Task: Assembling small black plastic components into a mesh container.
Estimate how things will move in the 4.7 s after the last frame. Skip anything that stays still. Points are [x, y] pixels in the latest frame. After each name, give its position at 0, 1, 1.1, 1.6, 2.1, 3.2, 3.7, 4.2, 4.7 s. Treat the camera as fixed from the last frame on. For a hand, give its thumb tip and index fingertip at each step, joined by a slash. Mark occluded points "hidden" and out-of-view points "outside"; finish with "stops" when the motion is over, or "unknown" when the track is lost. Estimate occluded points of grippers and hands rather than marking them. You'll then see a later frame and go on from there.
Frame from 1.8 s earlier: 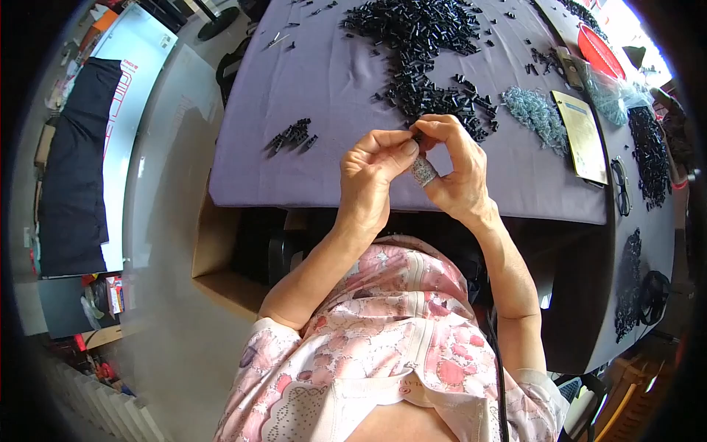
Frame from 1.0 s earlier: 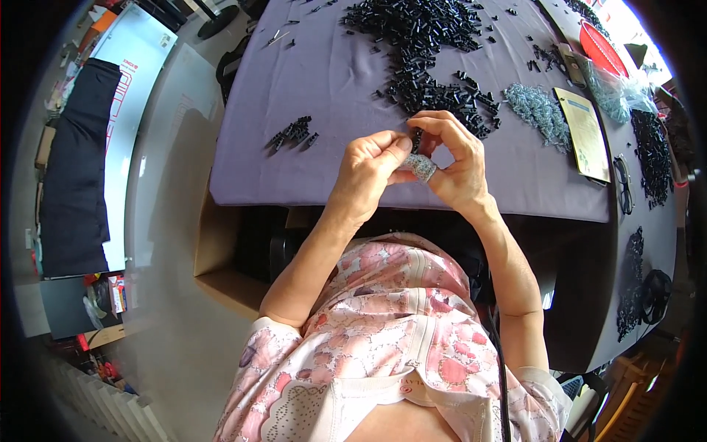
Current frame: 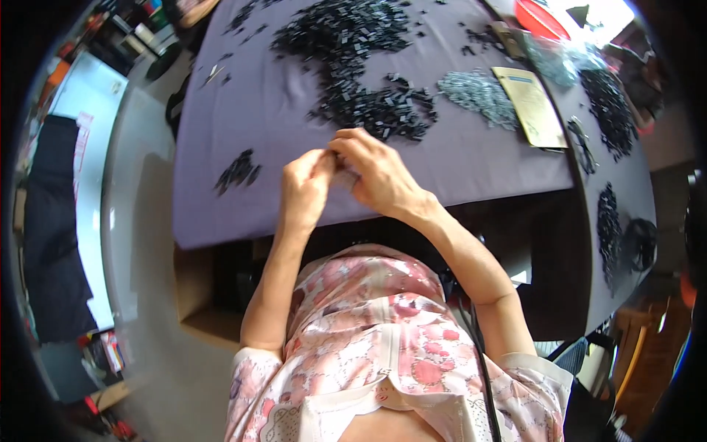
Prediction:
small black plastic component: [337, 160] [265, 163] [264, 163] [267, 166] [267, 162] hidden [266, 162] stops
left hand: [330, 154]/[339, 155] [269, 167]/[263, 160] [269, 167]/[262, 162] [270, 170]/[264, 165] [270, 165]/[263, 160] [306, 143]/[305, 139] [327, 113]/[331, 110] [325, 138]/[320, 126] [324, 137]/[322, 135]
right hand: [348, 171]/[336, 146] [479, 116]/[474, 109] [477, 113]/[472, 108] [472, 114]/[474, 111] [472, 115]/[472, 109] [423, 125]/[415, 104] [424, 123]/[419, 107] [427, 128]/[417, 109] [393, 151]/[374, 130]

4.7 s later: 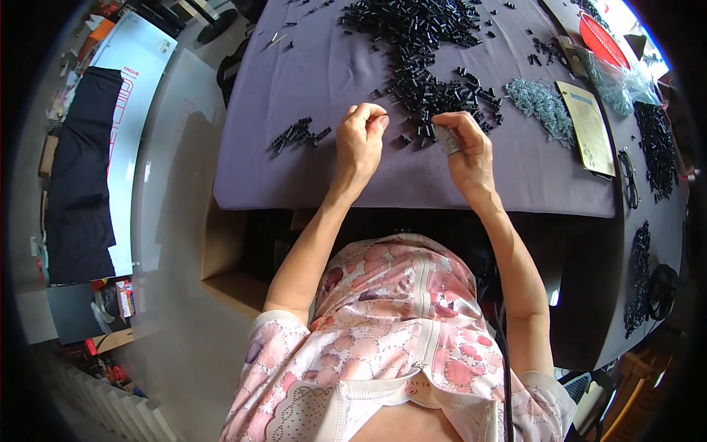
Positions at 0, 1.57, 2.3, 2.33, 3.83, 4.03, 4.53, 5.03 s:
small black plastic component: [386, 115] [423, 130] [408, 163] [408, 161] [384, 143] [387, 143] stops
left hand: [384, 118]/[382, 115] [417, 134]/[419, 126] [405, 166]/[408, 159] [404, 163]/[406, 156] [384, 148]/[383, 140] unknown
right hand: [452, 144]/[438, 120] [447, 145]/[436, 122] [416, 169]/[418, 161] [417, 166]/[418, 157] [405, 143]/[393, 127] [404, 147]/[391, 130] [415, 154]/[393, 131] [417, 154]/[394, 134]

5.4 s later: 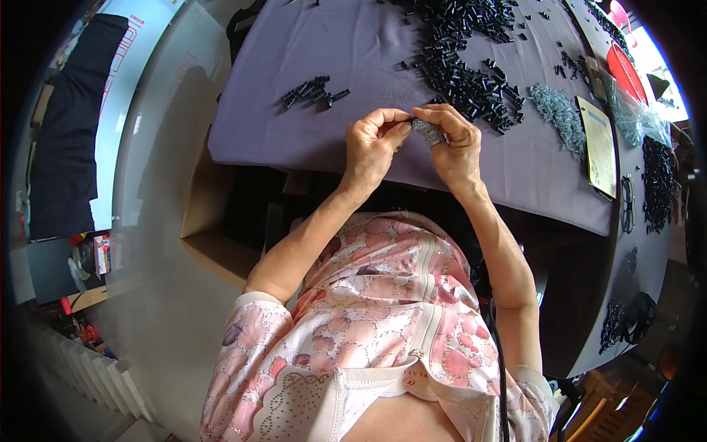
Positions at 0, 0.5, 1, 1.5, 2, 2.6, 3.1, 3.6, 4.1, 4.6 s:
right hand: [434, 132]/[418, 111] [430, 129]/[416, 107] [433, 132]/[419, 115] [429, 129]/[420, 114] [427, 128]/[421, 115] [436, 133]/[429, 119] [433, 116]/[428, 107] [436, 130]/[430, 113] [431, 127]/[423, 111] [444, 136]/[432, 112]

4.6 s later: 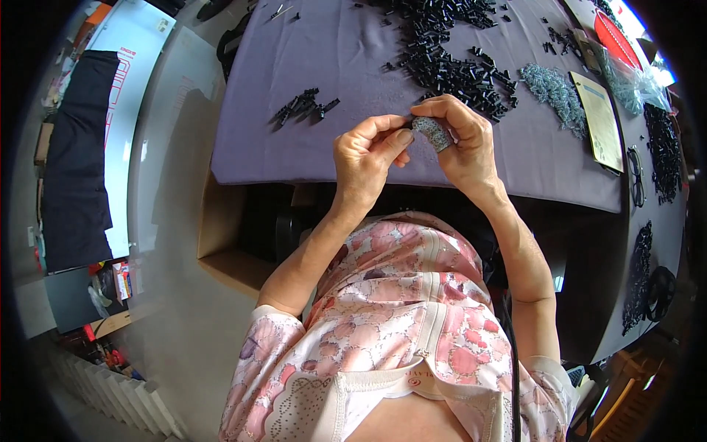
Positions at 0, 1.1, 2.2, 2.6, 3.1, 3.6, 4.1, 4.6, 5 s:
small black plastic component: [409, 125] [409, 124] [410, 126] [418, 113] [418, 119] [406, 129] [356, 115] [339, 117] [341, 116]
left hand: [408, 130]/[407, 120] [409, 131]/[409, 120] [406, 125]/[412, 121] [413, 119]/[420, 119] [408, 117]/[422, 119] [396, 115]/[409, 120] [362, 116]/[357, 112] [344, 119]/[337, 111] [373, 106]/[369, 92]
right hand: [436, 132]/[420, 110] [433, 133]/[421, 113] [412, 143]/[408, 114] [417, 137]/[413, 104] [422, 136]/[414, 105] [409, 144]/[410, 112] [546, 110]/[543, 102] [559, 131]/[558, 123] [563, 135]/[560, 123]

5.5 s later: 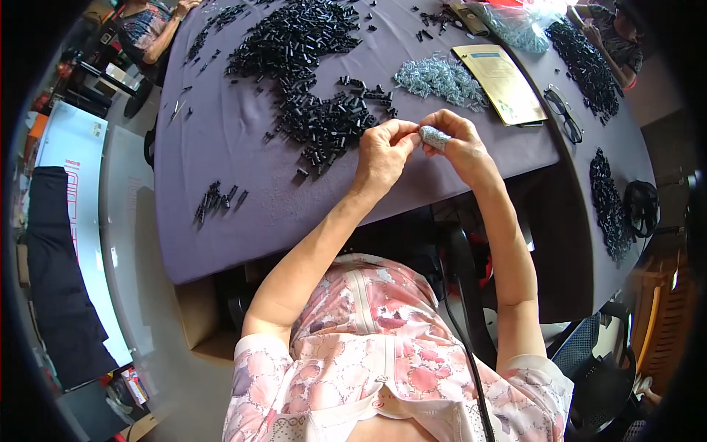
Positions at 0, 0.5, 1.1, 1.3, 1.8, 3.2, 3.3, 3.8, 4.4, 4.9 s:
small black plastic component: [302, 172] [302, 172] [302, 172] [302, 172] [302, 172] [302, 172] [302, 172] [303, 173] [279, 181] [295, 185]
left hand: [417, 136]/[418, 132] [415, 137]/[415, 141] [413, 141]/[412, 142] [411, 136]/[410, 140] [404, 136]/[404, 146] [289, 161]/[286, 157] [290, 167]/[288, 162] [308, 172]/[307, 164] [290, 172]/[299, 171] [294, 176]/[298, 171]
right hand: [426, 133]/[422, 126] [423, 140]/[421, 132] [427, 149]/[417, 135] [422, 144]/[418, 131] [450, 116]/[441, 97] [344, 161]/[338, 154] [346, 155]/[341, 149] [363, 136]/[358, 131] [320, 187]/[314, 180] [330, 186]/[318, 175]

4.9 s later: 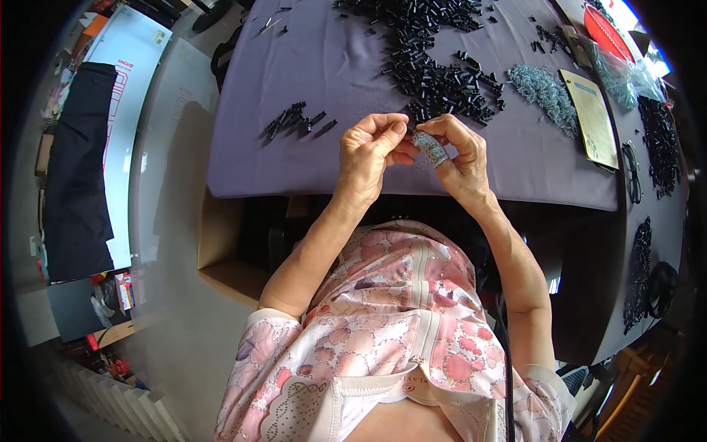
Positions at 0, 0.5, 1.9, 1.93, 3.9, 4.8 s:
small black plastic component: [408, 129] [416, 133] [378, 141] [380, 140] [389, 141] [389, 144]
left hand: [401, 122]/[405, 119] [415, 139]/[412, 129] [388, 145]/[383, 138] [388, 145]/[383, 137] unknown
right hand: [431, 145]/[426, 130] [433, 142]/[427, 127] [402, 115]/[398, 107] [402, 115]/[397, 108] [412, 142]/[395, 127] [415, 150]/[399, 129]

